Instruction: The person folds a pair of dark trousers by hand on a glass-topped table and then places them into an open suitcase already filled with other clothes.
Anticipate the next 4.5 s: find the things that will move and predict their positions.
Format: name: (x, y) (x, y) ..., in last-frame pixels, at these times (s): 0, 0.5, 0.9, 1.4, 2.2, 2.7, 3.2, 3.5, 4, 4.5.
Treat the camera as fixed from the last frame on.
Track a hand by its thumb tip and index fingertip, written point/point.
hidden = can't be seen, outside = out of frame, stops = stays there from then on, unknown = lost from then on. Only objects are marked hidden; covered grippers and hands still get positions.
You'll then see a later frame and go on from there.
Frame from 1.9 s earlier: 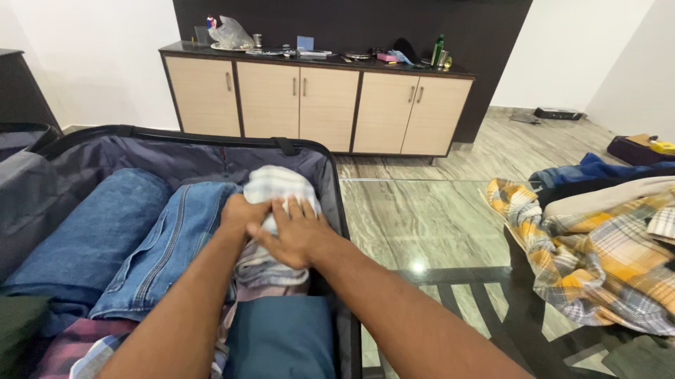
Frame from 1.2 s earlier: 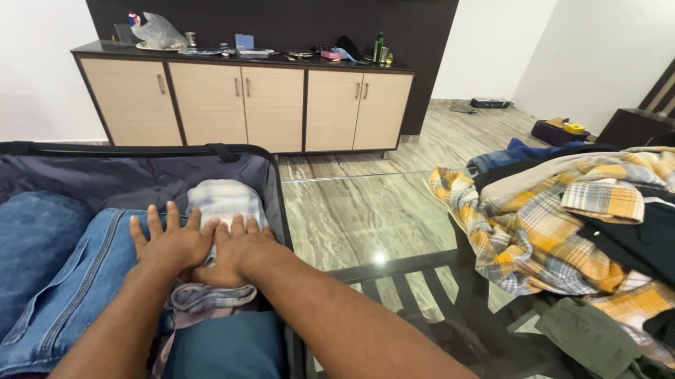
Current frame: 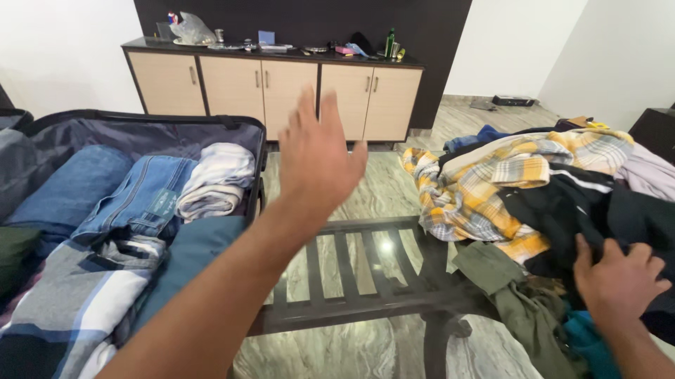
dark trousers: (591, 226) (501, 265) (358, 287) (364, 285) (361, 279) (340, 254) (348, 273) (330, 254) (373, 248) (400, 256)
left hand: (360, 148)/(325, 91) (372, 270)/(352, 210) (300, 181)/(314, 201) (347, 313)/(322, 274) (300, 262)/(296, 234) (307, 258)/(305, 230) (303, 242)/(265, 236) (269, 259)/(264, 240) (303, 253)/(293, 252) (331, 257)/(312, 272)
right hand: (583, 244)/(609, 256) (486, 201)/(508, 222) (392, 165)/(371, 182) (368, 234)/(394, 210) (442, 366)/(447, 326) (332, 359)/(325, 314) (483, 354)/(473, 328) (325, 277)/(337, 250) (409, 237)/(413, 238) (465, 222)/(476, 216)

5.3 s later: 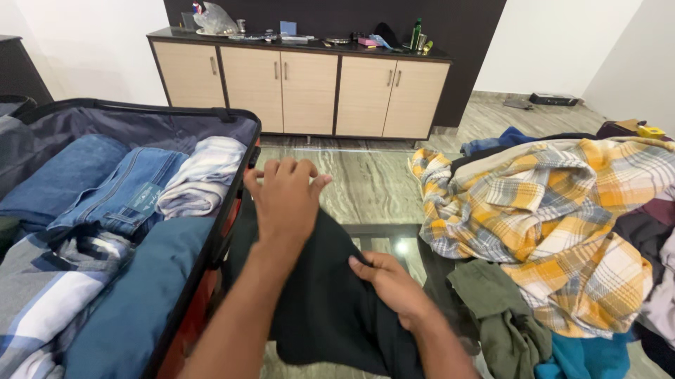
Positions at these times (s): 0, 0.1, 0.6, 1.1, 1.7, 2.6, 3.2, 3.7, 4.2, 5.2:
dark trousers: (327, 295) (338, 309) (345, 296) (344, 299) (381, 292) (385, 302) (379, 298) (377, 295) (361, 303) (361, 294)
left hand: (331, 175)/(313, 173) (331, 194)/(312, 183) (323, 322)/(281, 275) (285, 324)/(279, 301) (305, 328)/(286, 290) (322, 295)/(317, 295) (285, 237)/(277, 230) (301, 232)/(290, 238) (274, 274)/(268, 268) (287, 269)/(271, 260)
right hand: (353, 263)/(346, 270) (354, 261)/(356, 265) (390, 245)/(393, 250) (393, 246)/(400, 240) (438, 244)/(460, 222) (395, 265)/(417, 255) (396, 263)/(405, 261) (429, 264)/(435, 261) (355, 248)/(363, 249) (335, 247)/(339, 234)

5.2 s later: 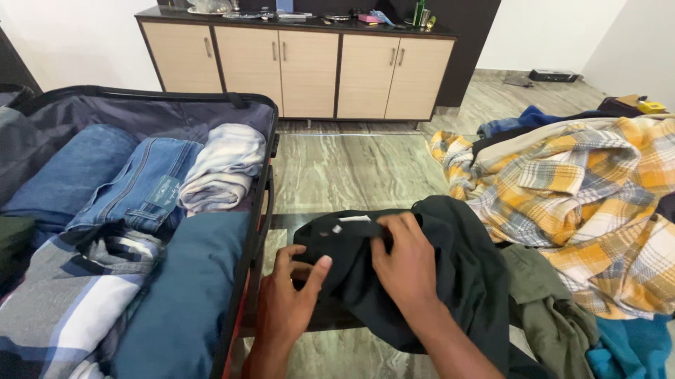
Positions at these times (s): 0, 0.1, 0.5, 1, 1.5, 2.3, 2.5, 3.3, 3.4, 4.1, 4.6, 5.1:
dark trousers: (406, 284) (414, 284) (434, 299) (442, 321) (425, 300) (403, 322) (408, 323) (433, 320) (425, 324) (413, 304) (394, 306) (394, 294)
left hand: (328, 259)/(305, 250) (329, 259)/(305, 254) (309, 270)/(281, 268) (364, 285)/(352, 267) (389, 274)/(369, 265) (407, 287)/(405, 266) (412, 273)/(406, 259) (402, 270)/(395, 248) (402, 274)/(398, 258) (381, 233)/(386, 219) (380, 277)/(370, 265) (371, 270)/(355, 246)
right hand: (376, 235)/(380, 222) (368, 232)/(375, 219) (362, 272)/(371, 257) (357, 320)/(361, 288) (371, 311)/(372, 303) (418, 283)/(428, 269) (419, 278)/(431, 267) (433, 276)/(439, 269) (434, 275)/(439, 272) (430, 262)/(435, 258) (394, 264)/(410, 259) (398, 248)/(415, 248)

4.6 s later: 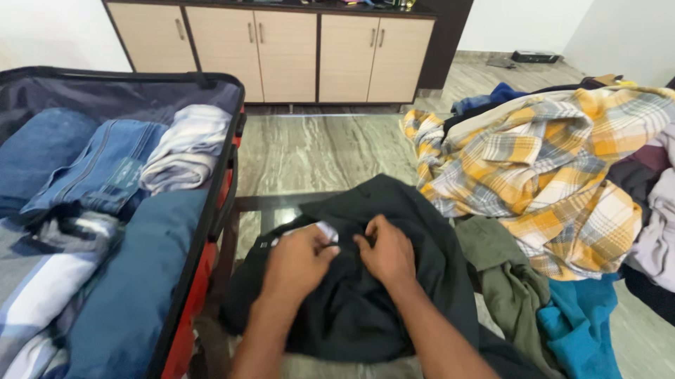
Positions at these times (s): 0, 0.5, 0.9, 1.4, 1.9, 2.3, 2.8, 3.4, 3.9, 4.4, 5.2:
dark trousers: (353, 279) (358, 269) (360, 280) (367, 314) (357, 314) (356, 309) (356, 322) (358, 327) (362, 305) (347, 298) (341, 291)
left hand: (337, 251)/(329, 240) (332, 246)/(318, 224) (324, 255)/(320, 226) (345, 272)/(339, 258) (346, 273)/(339, 265) (338, 259)/(331, 254) (313, 247)/(309, 249) (310, 256)/(309, 250) (331, 282)/(320, 244) (305, 237)/(296, 232) (302, 235)/(294, 232)
right hand: (356, 240)/(372, 234) (362, 226)/(379, 225) (369, 243)/(380, 240) (384, 264)/(390, 254) (362, 262)/(364, 251) (343, 272)/(348, 267) (352, 305)/(358, 296) (346, 309)/(367, 314) (308, 240)/(324, 227) (330, 219)/(328, 218) (320, 227)/(319, 227)

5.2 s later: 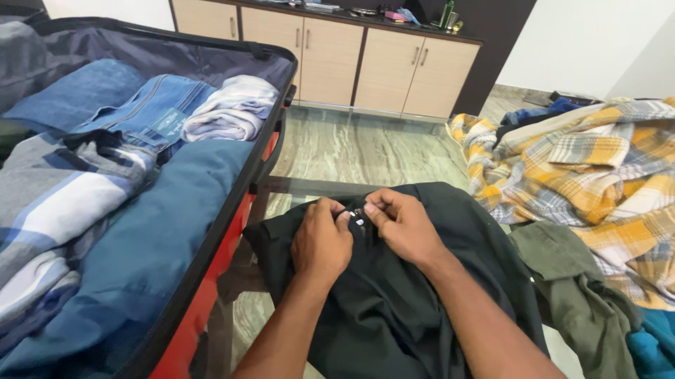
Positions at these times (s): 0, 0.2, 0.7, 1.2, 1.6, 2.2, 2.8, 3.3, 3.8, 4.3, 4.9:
dark trousers: (385, 284) (385, 284) (384, 283) (387, 288) (386, 282) (402, 287) (398, 271) (396, 280) (403, 284) (435, 307) (440, 306)
left hand: (347, 215)/(338, 211) (347, 213)/(333, 201) (349, 209)/(330, 205) (349, 211)/(330, 212) (347, 212)/(332, 209) (337, 222)/(323, 199) (333, 211)/(321, 199) (330, 237)/(270, 194) (304, 238)/(274, 202) (319, 225)/(270, 225) (326, 229)/(334, 230)
right hand: (367, 209)/(365, 210) (368, 210)/(366, 208) (366, 211)/(367, 212) (365, 210)/(372, 211) (372, 204)/(371, 207) (398, 209)/(420, 193) (441, 194)/(446, 190) (434, 209)/(450, 189) (453, 223)/(460, 212) (459, 233)/(467, 211) (474, 230)/(484, 224)

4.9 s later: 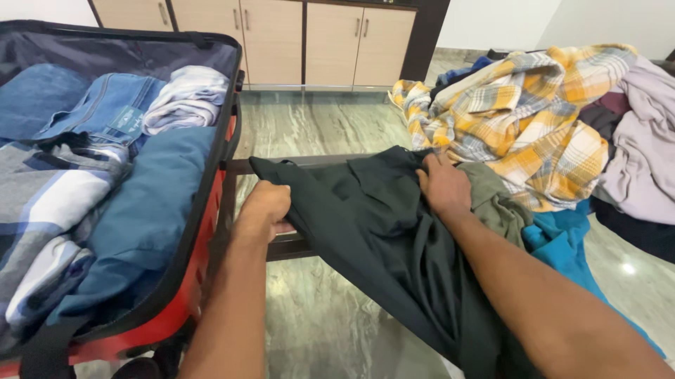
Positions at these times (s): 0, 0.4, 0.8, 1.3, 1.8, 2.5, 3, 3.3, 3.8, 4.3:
dark trousers: (395, 237) (370, 233) (370, 221) (361, 225) (357, 214) (381, 222) (356, 215) (350, 210) (345, 210) (338, 199)
left hand: (291, 186)/(299, 187) (283, 175)/(226, 168) (284, 210)/(248, 191) (285, 205)/(242, 198) (258, 187)/(259, 177) (334, 174)/(292, 165) (330, 194)/(288, 176) (298, 197)/(267, 179) (320, 156)/(281, 142) (309, 161)/(273, 136)
right hand: (418, 173)/(427, 166) (409, 173)/(415, 170) (407, 158)/(419, 152) (392, 162)/(411, 178) (389, 201)/(408, 181) (393, 166)/(406, 162) (389, 176)/(407, 165) (418, 170)/(425, 166) (395, 170)/(409, 155) (383, 199)/(403, 164)

